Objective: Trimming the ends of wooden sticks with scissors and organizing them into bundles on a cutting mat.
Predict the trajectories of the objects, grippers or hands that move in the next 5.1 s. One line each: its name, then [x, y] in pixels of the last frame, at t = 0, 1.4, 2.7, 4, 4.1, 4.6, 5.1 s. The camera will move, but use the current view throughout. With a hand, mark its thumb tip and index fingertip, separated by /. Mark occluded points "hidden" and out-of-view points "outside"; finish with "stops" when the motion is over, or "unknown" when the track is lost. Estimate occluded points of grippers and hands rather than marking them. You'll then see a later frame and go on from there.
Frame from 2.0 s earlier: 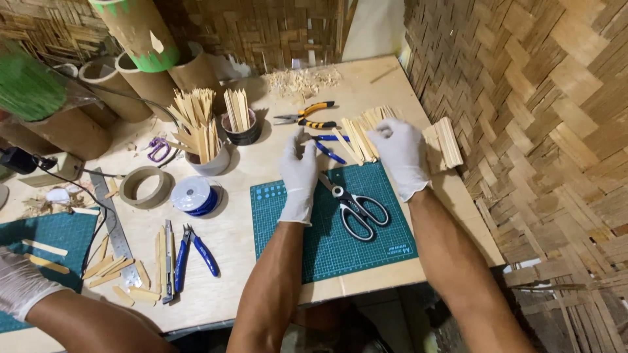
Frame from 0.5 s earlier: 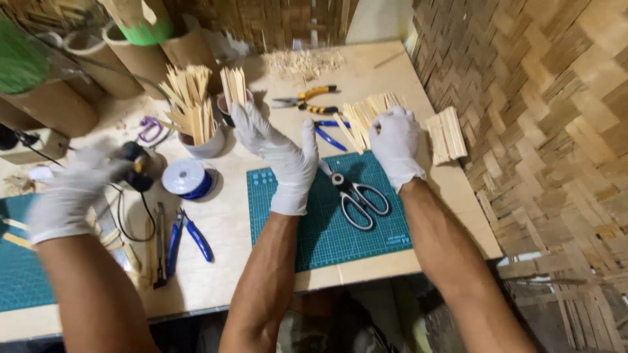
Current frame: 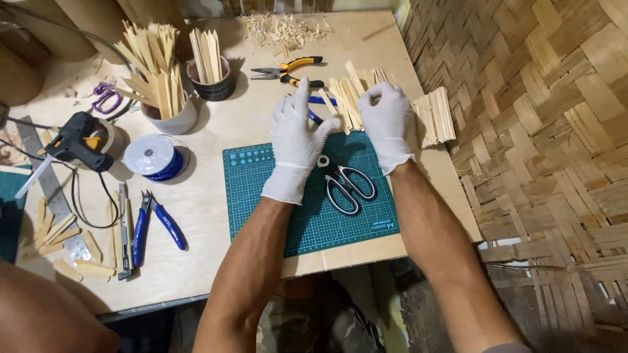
flat wooden craft stick: hidden [309, 103] [326, 117] [326, 118] [327, 118] [329, 119] hidden
flat wooden craft stick: [355, 80] [368, 71] hidden hidden hidden hidden hidden
left hand: [339, 124]/[303, 78] [312, 103]/[312, 107] [328, 117]/[321, 108] [326, 118]/[322, 112] [326, 118]/[322, 112] [328, 120]/[324, 112] [347, 102]/[340, 94]
right hand: [365, 96]/[367, 100] [367, 94]/[371, 89] [379, 104]/[382, 93] [369, 109]/[369, 110] [367, 111]/[368, 113] [391, 96]/[389, 98] [381, 99]/[380, 97]

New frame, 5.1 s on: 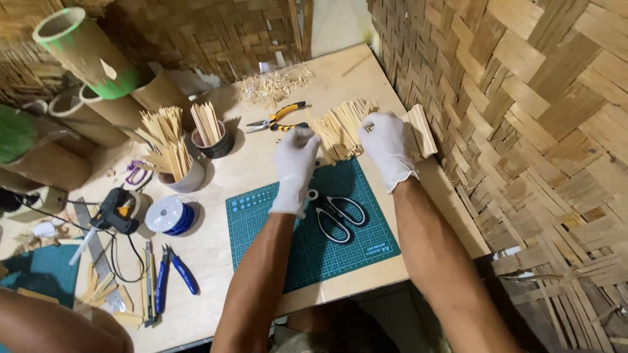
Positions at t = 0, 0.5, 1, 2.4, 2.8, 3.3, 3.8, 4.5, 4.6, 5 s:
black and white scissors: [327, 207] [327, 207] [327, 207] [327, 207] [327, 207] [327, 207] [322, 205] [316, 154] [315, 138] [313, 150]
flat wooden craft stick: hidden hidden hidden [285, 155] [270, 144] [268, 148] [261, 143] [247, 154] [252, 150] [265, 156]
left hand: [322, 140]/[317, 134] [305, 140]/[305, 137] [299, 164]/[296, 152] [292, 154]/[294, 163] [280, 148]/[287, 160] [275, 149]/[274, 152] [271, 145]/[275, 152] [257, 151]/[264, 160] [261, 146]/[268, 156] [280, 155]/[283, 167]
right hand: [360, 129]/[360, 127] [349, 144]/[348, 143] [348, 141]/[350, 143] [314, 143]/[314, 143] [335, 143]/[337, 144] [311, 207]/[326, 197] [325, 228]/[332, 206] [320, 175]/[318, 165] [304, 165]/[311, 145] [294, 169]/[307, 143]

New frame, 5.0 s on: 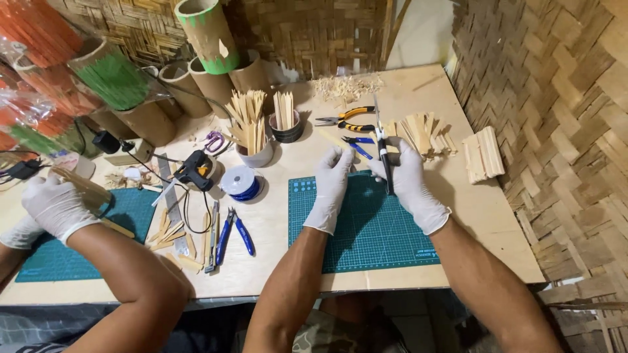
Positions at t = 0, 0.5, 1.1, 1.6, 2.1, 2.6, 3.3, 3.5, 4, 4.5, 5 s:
black and white scissors: [383, 149] [396, 139] [394, 141] [390, 146] [365, 173] stops
flat wooden craft stick: [341, 145] [357, 138] [356, 142] [349, 145] [311, 132] stops
left hand: [354, 147]/[354, 158] [368, 155]/[347, 144] [377, 176]/[362, 162] [370, 159]/[371, 162] [327, 137]/[335, 147] [334, 140]/[340, 152] stops
right hand: [365, 161]/[380, 140] [376, 157]/[385, 141] [373, 158]/[381, 140] [371, 161]/[380, 143] [349, 186]/[351, 171] [349, 190]/[351, 177] stops

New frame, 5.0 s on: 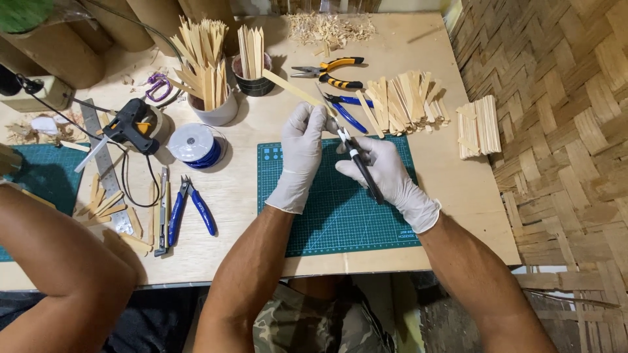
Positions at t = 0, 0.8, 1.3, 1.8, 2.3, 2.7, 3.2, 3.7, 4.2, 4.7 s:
black and white scissors: [351, 147] [391, 115] [389, 113] [369, 142] [354, 154] [352, 156] [343, 163] stops
flat wooden craft stick: [296, 91] [332, 100] [346, 103] [288, 80] [282, 79] [284, 77] [269, 80] [292, 83] [296, 88] [297, 87]
left hand: [324, 103]/[329, 119] [354, 121]/[353, 136] [358, 130]/[362, 130] [303, 93]/[315, 86] [290, 94]/[303, 88] [291, 95]/[304, 91] [296, 100]/[290, 103] [314, 112]/[308, 127] [321, 111]/[312, 130] [321, 111]/[313, 132]
right hand: [337, 165]/[337, 150] [363, 133]/[371, 109] [360, 136]/[371, 111] [355, 154]/[350, 164] [350, 173]/[335, 167] [348, 174]/[333, 167] [340, 183]/[334, 187] [337, 185]/[341, 189] [335, 192]/[344, 203] [333, 188]/[343, 201]

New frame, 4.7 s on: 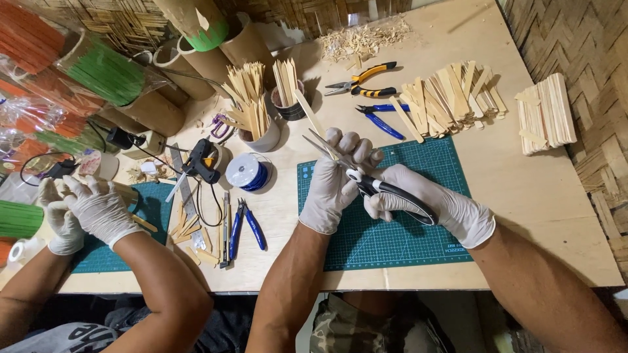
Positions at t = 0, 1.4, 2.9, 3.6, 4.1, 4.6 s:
black and white scissors: [365, 181] [365, 181] [366, 177] [365, 179] [364, 180] [396, 149]
flat wooden craft stick: [310, 115] [307, 115] [312, 113] [311, 113] [310, 109] [330, 119]
left hand: [335, 132]/[332, 152] [331, 133]/[333, 151] [337, 132]/[336, 144] [337, 133]/[334, 146] [340, 135]/[333, 152] [341, 125]/[343, 130]
right hand: [357, 205]/[371, 217] [357, 202]/[376, 225] [358, 196]/[372, 202] [356, 200]/[372, 196] [358, 200]/[372, 202] [378, 177]/[373, 154]

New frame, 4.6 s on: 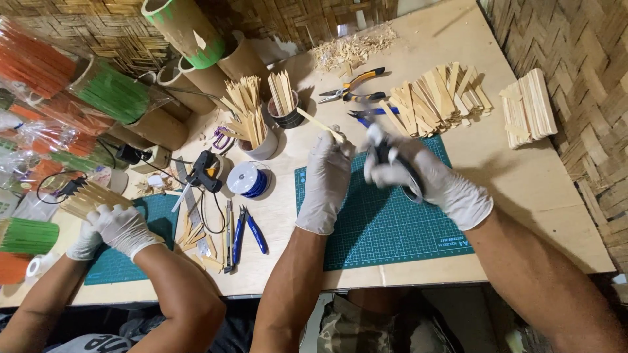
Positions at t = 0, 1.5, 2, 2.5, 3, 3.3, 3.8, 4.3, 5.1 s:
black and white scissors: [382, 149] [391, 128] [420, 105] [388, 127] [396, 123] [374, 152] [367, 160] stops
flat wooden craft stick: [320, 125] [348, 124] [390, 146] [337, 125] [350, 120] [297, 117] [302, 114] [310, 112] [310, 113]
left hand: [330, 130]/[333, 134] [375, 144]/[374, 143] [391, 153]/[390, 147] [355, 130]/[354, 137] [377, 142]/[373, 146] [325, 127]/[326, 135] [332, 125]/[334, 131] [341, 126]/[342, 131] [342, 126]/[343, 131]
right hand: [365, 176]/[361, 155] [371, 149]/[380, 120] [394, 129]/[403, 109] [368, 150]/[374, 124] [376, 143]/[383, 116] [358, 174]/[360, 151] [355, 180]/[357, 161] [353, 177]/[357, 170] [351, 178]/[355, 168]

